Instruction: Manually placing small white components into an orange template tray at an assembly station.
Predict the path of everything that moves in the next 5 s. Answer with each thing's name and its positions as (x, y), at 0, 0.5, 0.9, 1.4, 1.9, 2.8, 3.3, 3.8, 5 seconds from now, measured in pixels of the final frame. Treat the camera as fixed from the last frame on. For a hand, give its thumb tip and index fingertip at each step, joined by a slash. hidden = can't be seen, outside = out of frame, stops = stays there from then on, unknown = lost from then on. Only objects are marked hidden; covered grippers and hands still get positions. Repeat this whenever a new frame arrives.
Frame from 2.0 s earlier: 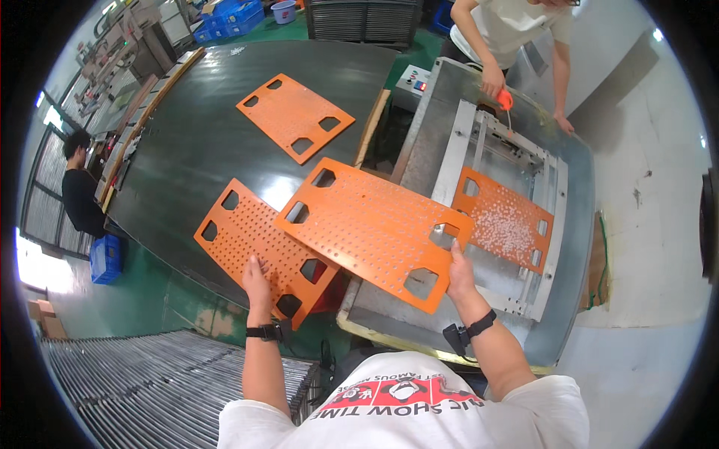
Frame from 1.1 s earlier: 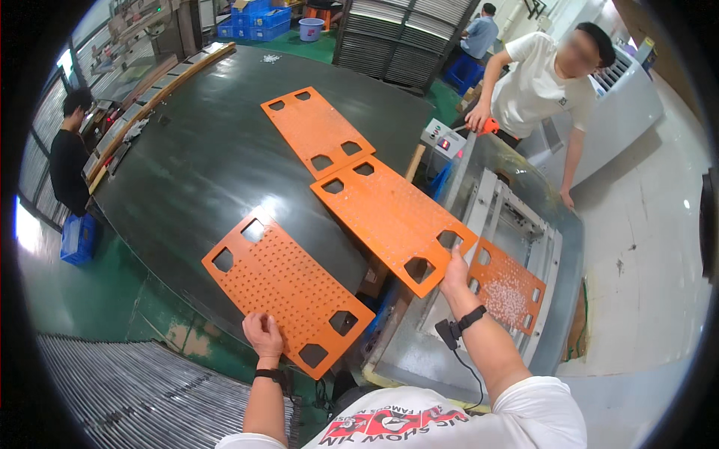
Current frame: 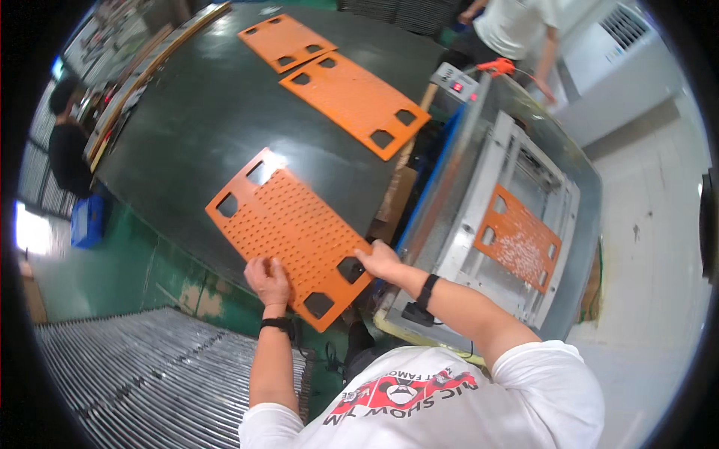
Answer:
orange perforated template tray: (292, 236) (342, 257) (510, 266) (603, 248) (530, 188) (519, 215) stops
left hand: (275, 262)/(266, 259) (290, 274)/(298, 257) (497, 301)/(494, 286) (389, 237)/(370, 223) (387, 244)/(376, 243) (390, 236)/(373, 224) (432, 311)/(429, 298) unknown
right hand: (357, 250)/(374, 251) (415, 278)/(413, 275) (542, 234)/(533, 250) (614, 216)/(618, 228) (543, 157)/(546, 169) (485, 315)/(488, 313) (532, 314)/(530, 317) (554, 215)/(553, 212) (512, 298)/(511, 295)

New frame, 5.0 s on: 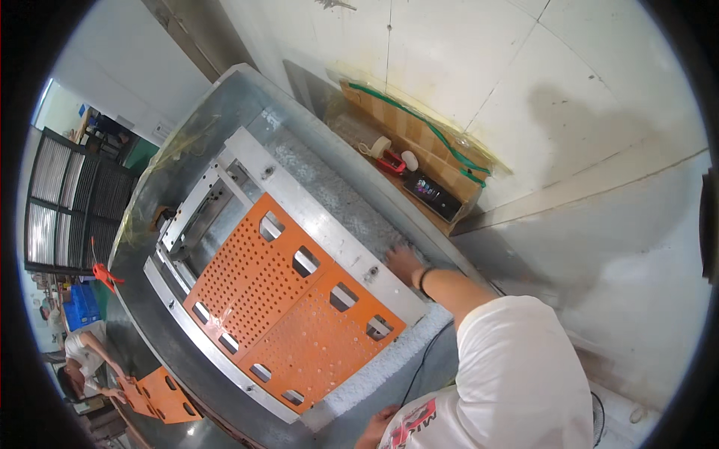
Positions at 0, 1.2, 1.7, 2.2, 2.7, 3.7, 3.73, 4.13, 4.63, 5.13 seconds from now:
right hand: (393, 267)/(391, 262) (408, 278)/(398, 264) (431, 331)/(431, 309) (465, 363)/(466, 344) (399, 339)/(398, 321) (369, 362)/(358, 351) (368, 361)/(357, 351) (366, 358)/(361, 350) (358, 355)/(352, 346) (398, 361)/(382, 346)

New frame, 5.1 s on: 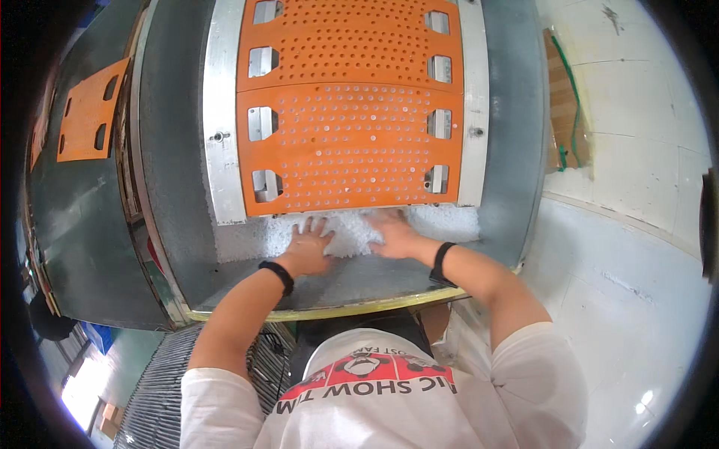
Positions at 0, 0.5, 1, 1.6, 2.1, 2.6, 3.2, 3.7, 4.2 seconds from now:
handful of small white components: hidden (343, 233) (320, 223) (313, 115) (306, 81) (337, 27) (321, 43) stops
handful of small white components: hidden hidden hidden hidden hidden hidden (329, 235) (327, 223) (387, 91)
left hand: (327, 256)/(325, 230) (315, 226)/(305, 220) (312, 218)/(306, 219) (313, 122)/(296, 106) (282, 237)/(266, 220) (293, 242)/(282, 233) (321, 232)/(308, 219) (322, 216)/(317, 215) (386, 142)/(363, 113)
right hand: (374, 240)/(370, 213) (373, 217)/(390, 221) (316, 213)/(312, 221) (325, 101)/(295, 100) (330, 52)/(299, 47) (431, 17)/(399, 9) (351, 214)/(360, 207) (330, 211)/(322, 220) (419, 71)/(393, 65)

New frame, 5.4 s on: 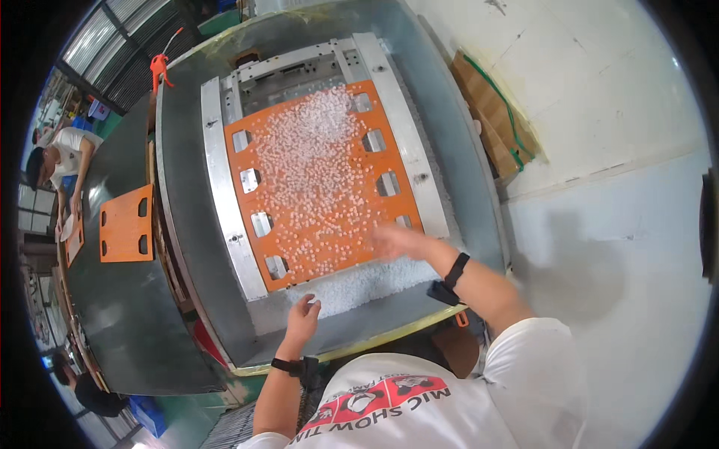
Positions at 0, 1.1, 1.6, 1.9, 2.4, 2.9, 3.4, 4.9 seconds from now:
left hand: (316, 306)/(312, 300) (308, 311)/(304, 304) (278, 246)/(271, 242) (263, 236)/(259, 236) (269, 246)/(266, 240) (271, 253)/(267, 245) (270, 251)/(266, 239) (264, 237)/(260, 241)
right hand: (376, 232)/(369, 232) (347, 311)/(343, 309) (362, 156)/(367, 152) (406, 192)/(408, 191) (380, 198)/(382, 191) (382, 202)/(386, 193) (383, 197)/(391, 189) (389, 204)/(388, 198)

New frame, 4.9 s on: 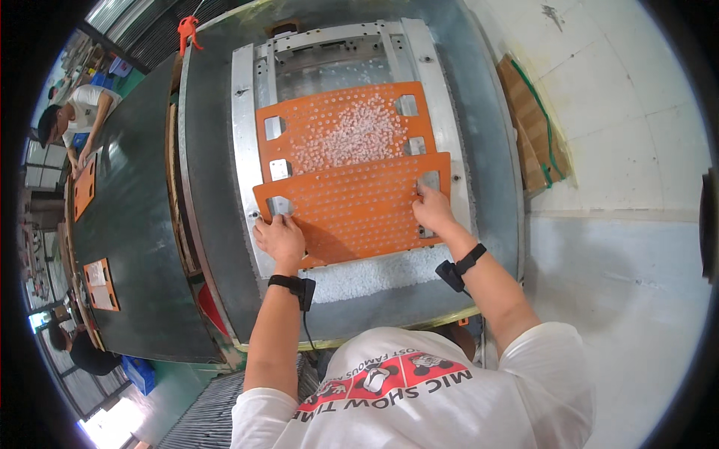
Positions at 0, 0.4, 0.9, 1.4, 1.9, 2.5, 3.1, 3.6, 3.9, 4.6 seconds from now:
orange perforated template tray: (354, 210) (350, 203) (267, 248) (218, 271) (187, 265) (144, 218) (128, 208) stops
left hand: (284, 216)/(280, 219) (268, 210)/(265, 212) (188, 251)/(194, 255) (168, 266)/(174, 269) (160, 303)/(155, 300) (194, 322)/(183, 320) (193, 321)/(184, 320) (156, 264)/(152, 261) (150, 242)/(148, 243) (144, 235)/(149, 236)
right hand: (416, 199)/(416, 193) (412, 183)/(414, 182) (310, 206)/(325, 213) (241, 230)/(257, 234) (216, 223)/(221, 234) (161, 182)/(172, 191) (150, 189)/(160, 189) (405, 226)/(409, 230) (472, 287)/(475, 288) (448, 309)/(457, 309)

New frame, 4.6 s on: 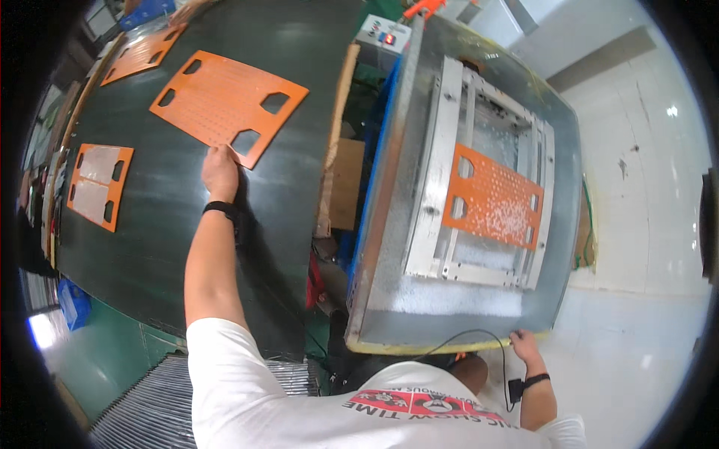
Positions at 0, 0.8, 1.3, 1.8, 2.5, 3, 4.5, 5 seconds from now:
orange perforated template tray: (494, 196) (494, 196) (494, 196) (481, 208) (476, 241) (482, 242) (474, 241) (471, 247)
left hand: (227, 152)/(231, 157) (224, 161)/(219, 150) (224, 181)/(212, 162) (346, 313)/(318, 296) (358, 307)/(320, 291) (397, 336)/(385, 316) (434, 221)/(431, 207) (424, 201)/(425, 187)
right hand: (512, 334)/(513, 336) (496, 341)/(496, 338) (519, 302)/(519, 298) (489, 169)/(490, 166) (482, 216)/(486, 204) (554, 286)/(555, 280) (519, 235)/(518, 222) (511, 220)/(512, 222)

